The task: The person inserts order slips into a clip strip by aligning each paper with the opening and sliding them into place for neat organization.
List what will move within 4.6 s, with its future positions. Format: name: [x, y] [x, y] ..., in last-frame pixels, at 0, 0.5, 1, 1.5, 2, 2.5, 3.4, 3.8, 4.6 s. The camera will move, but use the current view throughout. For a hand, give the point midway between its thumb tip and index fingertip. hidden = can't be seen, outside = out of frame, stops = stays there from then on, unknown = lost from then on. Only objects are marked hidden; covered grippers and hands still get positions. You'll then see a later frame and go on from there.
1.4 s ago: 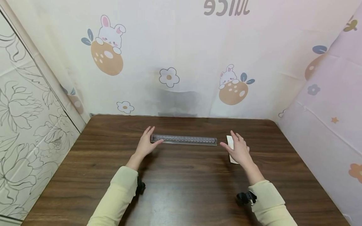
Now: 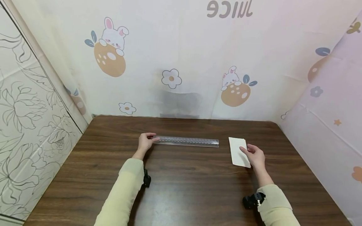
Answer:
white paper order slip: [239, 152] [239, 153] [239, 152] [239, 152] [240, 152] [240, 152] [238, 151] [236, 152] [229, 157]
right hand: [251, 147] [252, 149] [249, 150] [250, 150] [252, 150] [253, 150] [251, 146] [249, 147] [240, 151]

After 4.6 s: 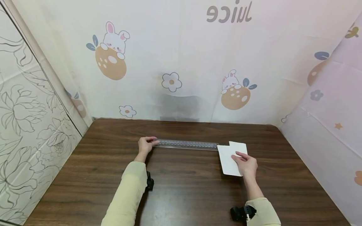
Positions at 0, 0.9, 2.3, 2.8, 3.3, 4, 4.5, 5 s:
white paper order slip: [229, 160] [223, 162] [216, 159] [214, 159] [213, 157] [211, 157] [211, 158] [208, 157]
right hand: [241, 155] [233, 157] [227, 156] [225, 155] [224, 154] [222, 154] [221, 154] [219, 154]

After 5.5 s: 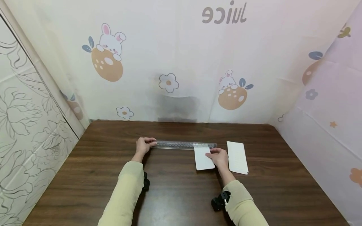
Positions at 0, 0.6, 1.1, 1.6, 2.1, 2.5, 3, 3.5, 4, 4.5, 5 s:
white paper order slip: [204, 157] [201, 157] [199, 157] [198, 156] [196, 157] [195, 156] [193, 156] [191, 157] [189, 156] [187, 156] [184, 156]
right hand: [214, 154] [212, 154] [210, 154] [209, 154] [207, 154] [205, 153] [204, 153] [202, 153] [200, 153] [198, 153] [195, 153]

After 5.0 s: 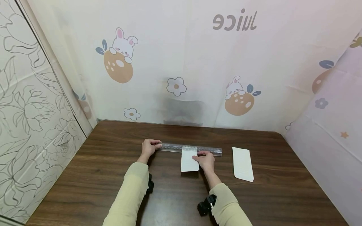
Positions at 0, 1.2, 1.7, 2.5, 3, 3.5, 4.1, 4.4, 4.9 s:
white paper order slip: [189, 159] [185, 158] [183, 157] [179, 157] [178, 157] [177, 157] [175, 156] stops
right hand: [201, 157] [197, 156] [195, 156] [191, 156] [189, 155] [188, 155] [187, 155] stops

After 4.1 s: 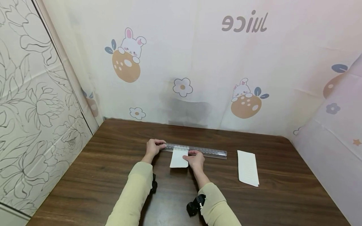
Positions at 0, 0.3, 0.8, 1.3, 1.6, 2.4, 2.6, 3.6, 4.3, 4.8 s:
white paper order slip: [180, 157] [179, 157] [177, 157] [176, 157] [176, 157] [173, 156] [173, 156] [170, 156] stops
right hand: [191, 156] [191, 156] [189, 156] [187, 156] [187, 155] [185, 155] [184, 155] [181, 154] stops

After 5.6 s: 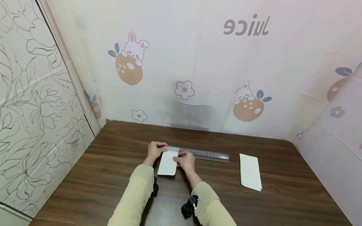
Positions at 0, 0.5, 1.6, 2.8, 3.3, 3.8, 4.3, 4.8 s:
right hand: [181, 157] [190, 156] [223, 160] [254, 164] [257, 165] [259, 168] stops

